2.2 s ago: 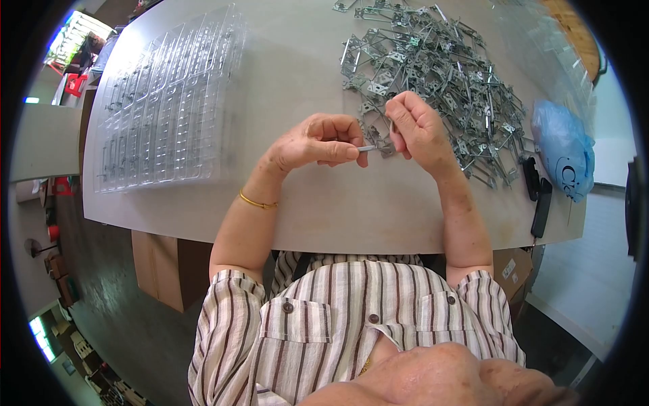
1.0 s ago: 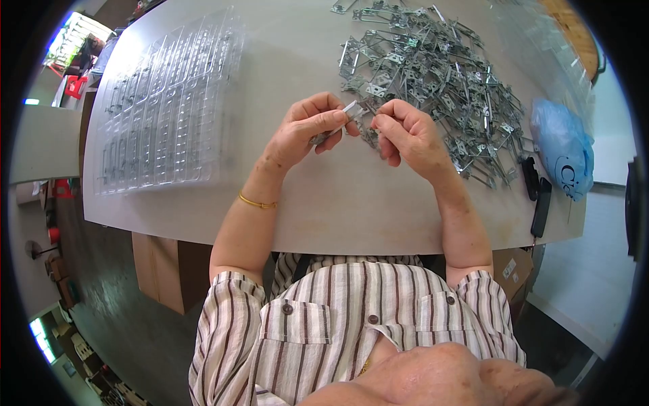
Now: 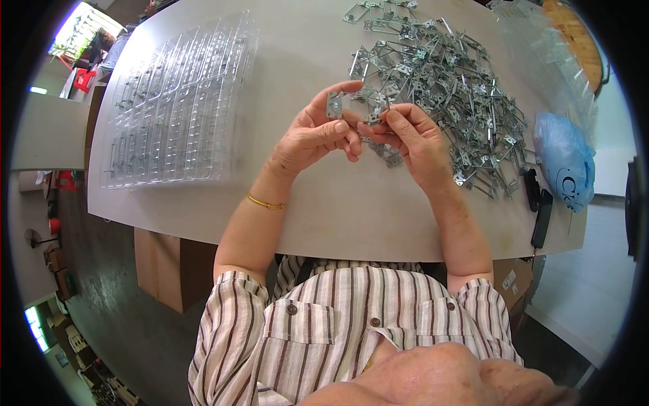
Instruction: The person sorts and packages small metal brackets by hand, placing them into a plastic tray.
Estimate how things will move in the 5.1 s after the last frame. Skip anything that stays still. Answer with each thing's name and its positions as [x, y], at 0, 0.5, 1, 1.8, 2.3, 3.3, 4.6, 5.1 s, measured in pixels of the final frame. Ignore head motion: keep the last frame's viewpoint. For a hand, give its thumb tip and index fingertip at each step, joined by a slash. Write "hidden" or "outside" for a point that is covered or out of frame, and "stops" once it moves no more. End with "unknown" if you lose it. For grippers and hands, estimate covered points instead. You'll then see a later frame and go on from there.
metal bracket: [357, 108] [342, 123] [343, 131] [367, 130] [374, 153] [344, 135] [343, 135] [360, 127]
thin metal pick tool: [377, 119] [380, 117] [377, 123] [375, 122] [400, 133] [376, 125] [382, 119] [371, 131]
left hand: [339, 119]/[358, 87] [331, 102]/[359, 114] [353, 114]/[365, 129] [372, 137]/[366, 140] [375, 154]/[370, 159] [352, 117]/[362, 134] [348, 113]/[361, 134] [360, 123]/[365, 138]
right hand: [395, 114]/[384, 113] [389, 121]/[384, 124] [383, 130]/[380, 131] [384, 128]/[377, 130] [401, 116]/[398, 125] [383, 133]/[380, 131] [389, 120]/[385, 125] [379, 134]/[371, 139]

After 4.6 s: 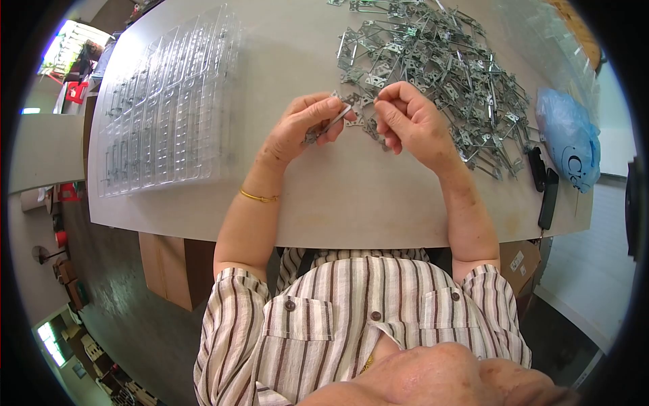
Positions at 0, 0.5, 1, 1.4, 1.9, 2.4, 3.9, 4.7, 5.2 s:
metal bracket: [332, 120] [349, 111] [346, 107] [349, 115] [350, 100] [361, 112] [202, 56] [138, 74] [142, 81]
thin metal pick tool: [372, 100] [361, 114] [364, 116] hidden hidden hidden [272, 228] [264, 250] [265, 251]
left hand: [335, 96]/[351, 118] [348, 107]/[355, 121] [348, 107]/[355, 111] [365, 130]/[365, 103] [347, 101]/[342, 103] [354, 99]/[357, 119] [204, 89]/[195, 97] [130, 89]/[128, 93] [140, 89]/[136, 93]
right hand: [379, 100]/[376, 107] [369, 116]/[362, 122] [375, 120]/[371, 124] [378, 104]/[374, 103] [377, 107]/[384, 98] [369, 116]/[370, 108] [283, 228]/[283, 223] [275, 252]/[273, 244] [276, 252]/[273, 245]

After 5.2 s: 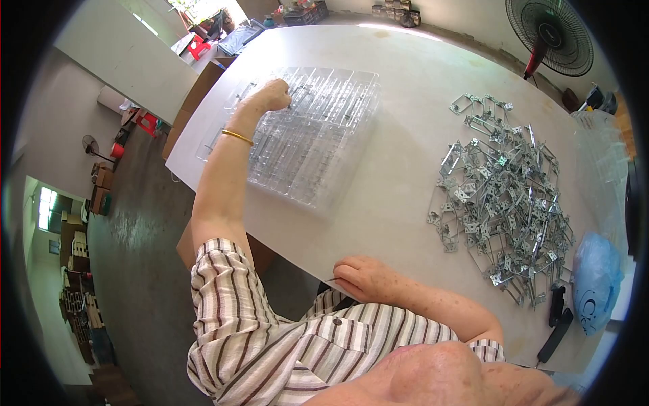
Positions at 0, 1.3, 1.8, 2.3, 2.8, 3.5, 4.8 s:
metal bracket: [461, 104] [461, 104] [460, 103] [445, 118] [447, 134] [443, 178] [438, 189]
thin metal pick tool: [332, 279] [323, 284] hidden hidden hidden [494, 169] [471, 185]
left hand: [287, 100]/[281, 99] [450, 105]/[452, 102] [447, 115]/[453, 111] [450, 130]/[446, 126] [443, 137]/[444, 138] [426, 159]/[444, 163] [445, 174]/[444, 190]
right hand: [339, 284]/[341, 278] [334, 287]/[338, 282] [325, 282]/[321, 276] [332, 287]/[325, 279] [350, 290]/[353, 285] [493, 179]/[494, 181] [481, 188]/[483, 186]

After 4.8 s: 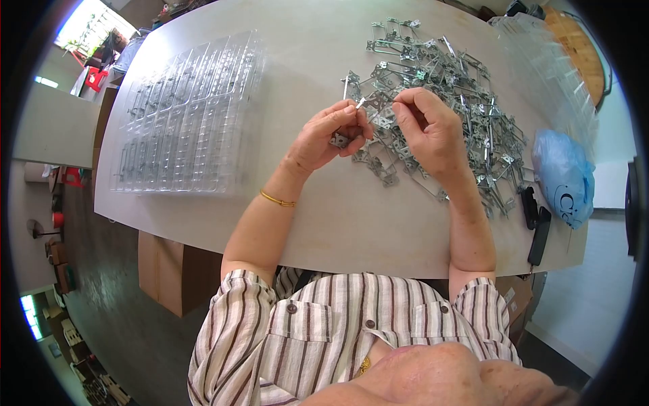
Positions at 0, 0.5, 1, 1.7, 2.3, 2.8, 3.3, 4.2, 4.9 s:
metal bracket: [349, 124] [352, 124] [352, 127] [359, 134] [373, 140] [346, 119] [352, 124] [356, 136] [352, 122]
thin metal pick tool: [386, 107] [386, 108] [385, 108] [383, 107] [386, 120] [391, 104] [385, 107] [391, 119] [402, 104]
left hand: [351, 104]/[358, 123] [355, 107]/[361, 124] [355, 110]/[362, 124] [364, 122]/[372, 132] [380, 139]/[380, 150] [342, 103]/[348, 119] [349, 110]/[356, 124] [357, 123]/[366, 138] [345, 108]/[355, 129]
right hand: [400, 107]/[402, 103] [399, 112]/[401, 110] [397, 114]/[399, 109] [391, 113]/[388, 113] [398, 116]/[404, 120] [401, 106]/[404, 106] [397, 113]/[398, 113] [396, 103]/[383, 114] [413, 93]/[411, 96]

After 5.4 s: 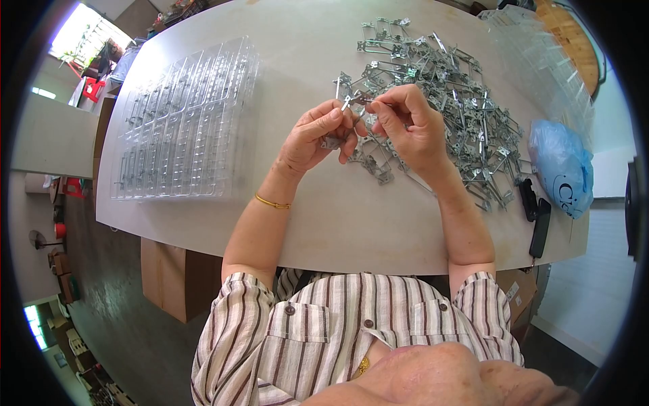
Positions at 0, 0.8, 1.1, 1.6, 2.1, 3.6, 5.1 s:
metal bracket: [342, 120] [349, 120] [335, 100] [351, 100] [362, 123] [349, 134] [344, 126]
thin metal pick tool: [365, 100] [366, 105] [370, 97] hidden hidden [378, 101] [376, 105]
left hand: [335, 108]/[344, 124] [345, 123]/[358, 102] [326, 105]/[334, 77] [341, 117]/[343, 81] [339, 112]/[361, 109] [355, 118]/[363, 125] [342, 112]/[353, 119]
right hand: [377, 105]/[385, 104] [378, 109]/[384, 117] [380, 98]/[378, 110] [379, 97]/[376, 105] [385, 108]/[392, 110] [385, 102]/[387, 104] [387, 110]/[384, 113]

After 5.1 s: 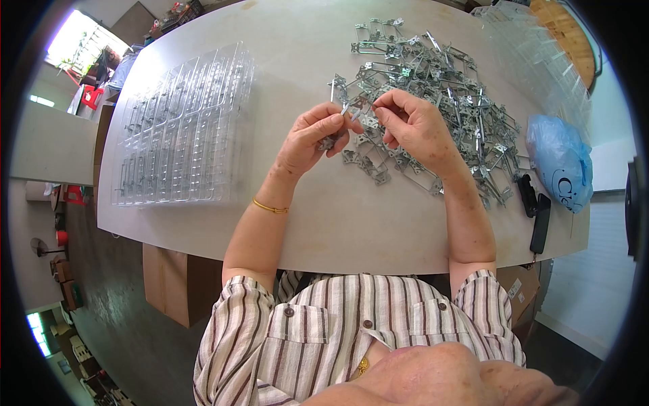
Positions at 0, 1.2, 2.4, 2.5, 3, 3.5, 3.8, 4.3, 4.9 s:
metal bracket: [339, 128] [365, 140] [340, 127] [342, 127] [355, 120] [360, 115] [355, 123] [366, 112] [355, 103]
thin metal pick tool: [369, 106] [373, 132] [363, 108] [363, 109] [367, 112] [384, 95] hidden hidden hidden
left hand: [336, 114]/[347, 121] [358, 140]/[367, 146] [338, 115]/[347, 125] [340, 116]/[351, 124] [347, 123]/[357, 129] [351, 122]/[351, 119] [360, 133]/[359, 121] [343, 116]/[349, 114] [335, 104]/[336, 108]
right hand: [380, 110]/[378, 113] [381, 117]/[380, 127] [374, 113]/[370, 115] [374, 114]/[371, 115] [375, 116]/[375, 121] [391, 98]/[387, 102] [378, 108]/[376, 111] [391, 101]/[391, 103] [387, 104]/[391, 105]

